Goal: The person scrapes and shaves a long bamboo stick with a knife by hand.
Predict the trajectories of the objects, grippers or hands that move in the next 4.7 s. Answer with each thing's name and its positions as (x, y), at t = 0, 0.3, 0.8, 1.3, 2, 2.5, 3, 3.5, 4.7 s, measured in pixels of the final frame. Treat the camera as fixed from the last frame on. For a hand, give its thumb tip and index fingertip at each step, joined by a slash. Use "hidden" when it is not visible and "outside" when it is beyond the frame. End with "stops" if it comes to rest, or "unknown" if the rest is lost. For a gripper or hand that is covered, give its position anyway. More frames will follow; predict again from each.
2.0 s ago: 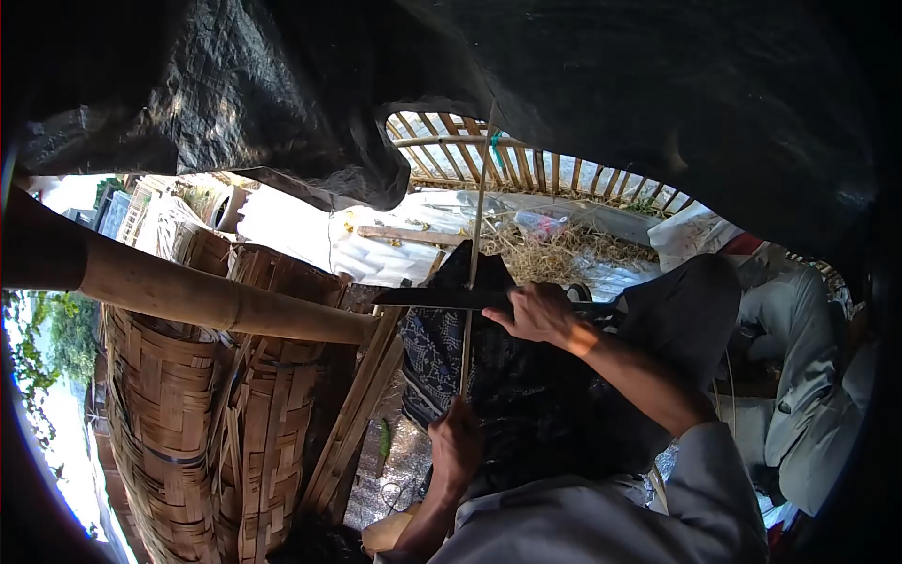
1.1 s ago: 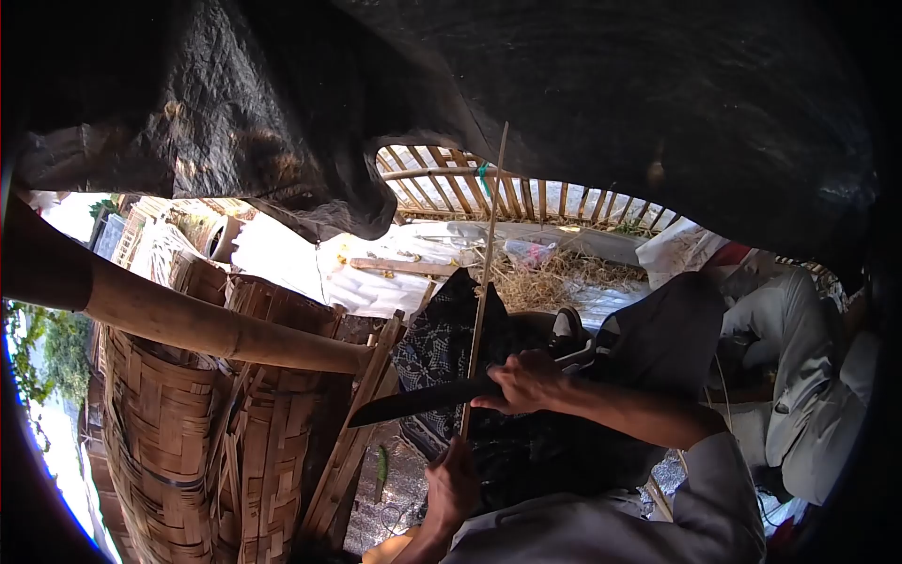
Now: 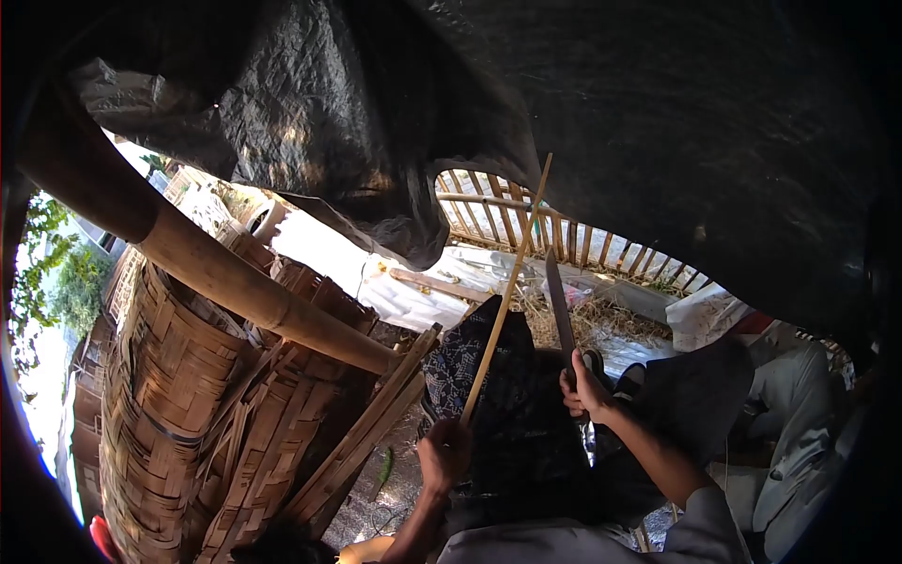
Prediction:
long thin bamboo stick: (496, 327) (475, 342) (475, 344) (474, 345) (465, 361) (462, 379) (463, 359) (465, 369) (466, 372)
large long-bladed knife: (567, 338) (590, 349) (570, 393) (589, 404) (543, 391) (522, 346) (488, 351) (505, 354) (482, 424)
left hand: (465, 429)/(460, 430) (462, 444)/(454, 442) (465, 436)/(458, 437) (468, 433)/(464, 435) (464, 455)/(457, 447) (455, 462)/(450, 460) (465, 421)/(461, 420) (468, 436)/(478, 451) (464, 431)/(464, 450)
right hand: (574, 350)/(569, 390) (595, 345)/(582, 385) (573, 431)/(544, 439) (562, 476)/(564, 450) (550, 466)/(556, 450) (558, 424)/(562, 401) (545, 404)/(548, 376) (554, 393)/(558, 397) (527, 436)/(551, 420)

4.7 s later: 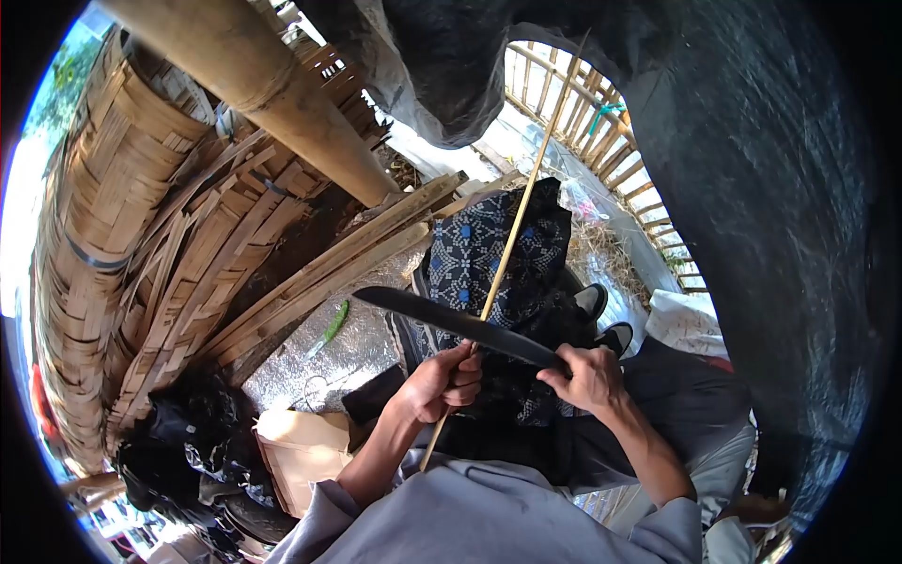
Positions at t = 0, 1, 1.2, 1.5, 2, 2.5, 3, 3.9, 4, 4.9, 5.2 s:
long thin bamboo stick: (503, 265) (508, 282) (509, 280) (508, 280) (512, 282) (505, 284) (510, 283) (515, 277) (512, 277) (511, 284) (512, 285)
large long-bladed knife: (486, 333) (491, 341) (513, 291) (504, 306) (482, 334) (497, 302) (502, 299) (484, 330) (506, 297) (501, 299) (526, 271)
left hand: (468, 340)/(462, 368) (471, 337)/(463, 363) (470, 340)/(463, 367) (464, 339)/(456, 366) (466, 343)/(459, 372) (465, 336)/(460, 365) (469, 336)/(461, 365) (464, 347)/(452, 376) (461, 349)/(449, 378) (446, 365)/(431, 396) (442, 373)/(427, 404)
right hand: (536, 375)/(564, 365) (540, 361)/(563, 353) (548, 338)/(569, 340) (543, 346)/(563, 344) (534, 355)/(554, 348) (537, 347)/(559, 349) (545, 330)/(564, 336) (535, 353)/(555, 348) (541, 339)/(561, 334) (536, 341)/(554, 337) (546, 326)/(564, 323)

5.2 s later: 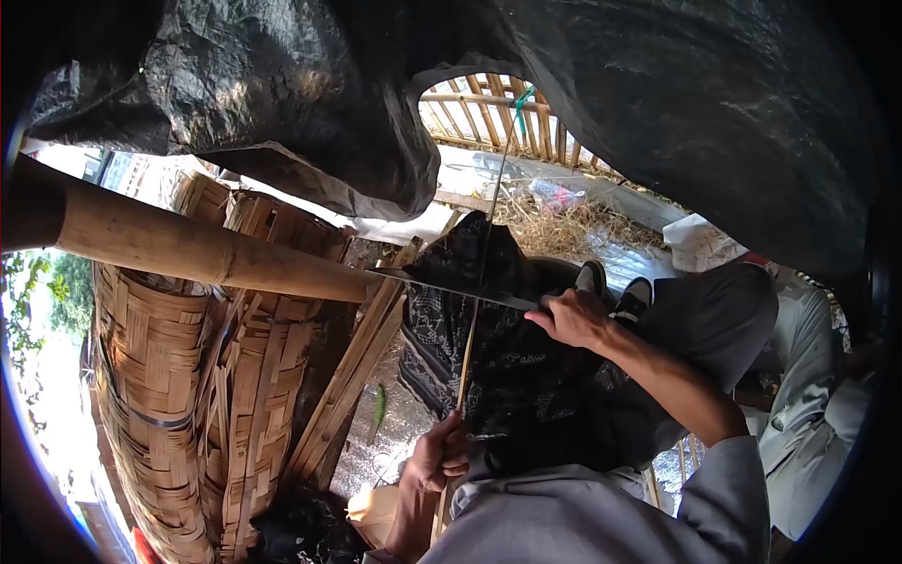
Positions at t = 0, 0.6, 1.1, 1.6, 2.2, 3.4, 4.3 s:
long thin bamboo stick: (475, 313) (479, 307) (466, 291) (435, 249) (438, 248) (420, 239) (312, 123)
large long-bladed knife: (486, 295) (465, 394) (469, 317) (532, 204) (462, 293) (583, 180) (598, 276)
left hand: (450, 409)/(446, 439) (459, 399)/(459, 426) (448, 407)/(453, 433) (435, 373)/(455, 401) (438, 386)/(448, 429) (413, 371)/(432, 390) (402, 360)/(420, 377)
right hand: (525, 331)/(547, 319) (517, 384)/(532, 358) (524, 330)/(545, 318) (573, 279)/(580, 295) (528, 312)/(557, 273) (601, 202)/(598, 244) (602, 291)/(600, 322)

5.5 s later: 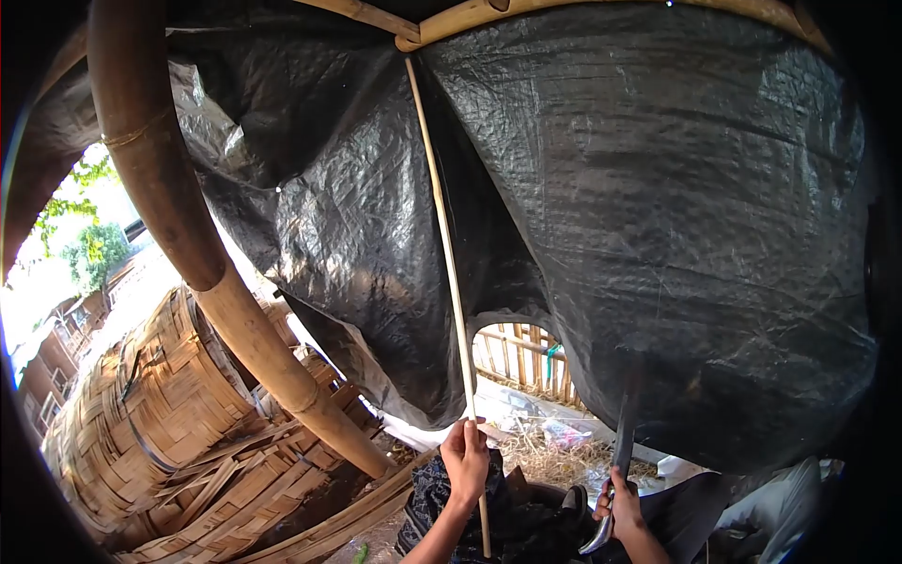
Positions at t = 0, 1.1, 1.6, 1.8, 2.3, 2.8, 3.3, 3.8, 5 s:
long thin bamboo stick: (457, 307) (451, 370) (472, 392) (482, 414) (478, 440) (479, 457) (465, 469) (476, 476) (488, 489)
large long-bladed knife: (623, 451) (583, 431) (581, 435) (575, 439) (555, 442) (537, 450) (458, 536) (454, 556) (487, 485)
left hand: (472, 422)/(487, 424) (452, 437)/(465, 437) (467, 452)/(476, 448) (475, 466)/(484, 463) (468, 498)/(480, 492) (461, 540)/(479, 533) (455, 543)/(469, 550) (459, 546)/(470, 560) (466, 553)/outside
right hand: (617, 467)/(606, 491) (577, 483)/(577, 503) (580, 480)/(576, 505) (576, 481)/(572, 504) (560, 493)/(561, 507) (556, 506)/(555, 521) (499, 559)/(515, 541) outside/(517, 547) (516, 522)/(532, 510)

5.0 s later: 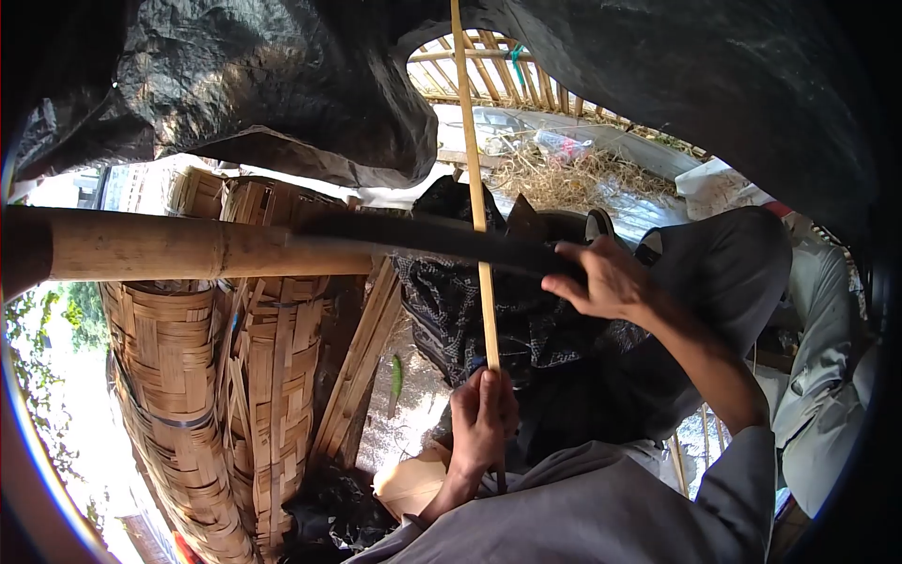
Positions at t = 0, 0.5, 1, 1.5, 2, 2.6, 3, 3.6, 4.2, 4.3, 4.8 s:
long thin bamboo stick: (482, 254) (461, 242) (447, 268) (474, 247) (473, 240) (468, 244) (465, 244) (480, 243) (468, 242) stops
large long-bladed knife: (479, 248) (463, 342) (451, 331) (447, 332) (446, 336) (439, 336) (438, 338) (446, 328) (431, 299) (432, 303) (426, 287)
left hand: (485, 368)/(506, 388) (462, 340)/(477, 355) (450, 341)/(465, 355) (469, 316)/(481, 334) (465, 315)/(479, 338) (466, 327)/(483, 341) (466, 336)/(484, 350) (471, 326)/(481, 346) (464, 311)/(479, 330) stops
right hand: (538, 300)/(557, 270) (524, 360)/(525, 318) (503, 351)/(523, 328) (488, 344)/(510, 319) (484, 345)/(503, 323) (475, 347)/(500, 323) (473, 350)/(499, 321) (486, 334)/(513, 316) (465, 320)/(496, 308) (465, 321)/(495, 309) (461, 313)/(492, 305)

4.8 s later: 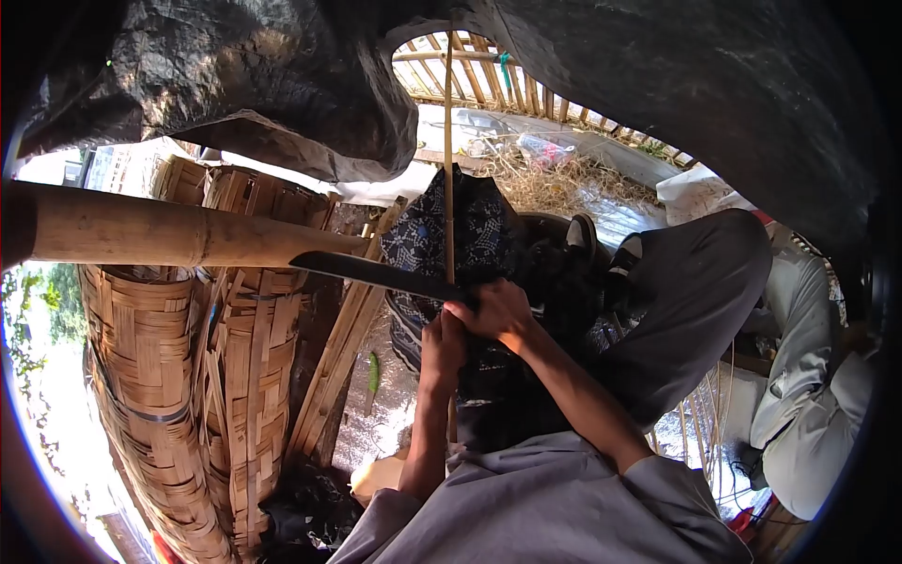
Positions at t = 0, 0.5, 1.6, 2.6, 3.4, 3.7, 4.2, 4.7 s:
long thin bamboo stick: (450, 240) (454, 241) (457, 242) (454, 259) (460, 265) (459, 276) (459, 282) (462, 287)
large long-bladed knife: (409, 282) (412, 281) (428, 296) (420, 306) (426, 281) (424, 298) (427, 294) (429, 315)
left hand: (445, 308)/(465, 327) (446, 301)/(465, 320) (447, 307)/(457, 330) (442, 341)/(449, 366) (448, 363)/(456, 388) (445, 379)/(450, 403) (441, 389)/(448, 412) (446, 394)/(450, 417)
right hand: (444, 308)/(473, 302) (451, 307)/(476, 298) (465, 300)/(501, 292) (454, 322)/(483, 306) (474, 303)/(495, 296) (468, 306)/(490, 299) (470, 316)/(480, 297) (467, 323)/(486, 308)

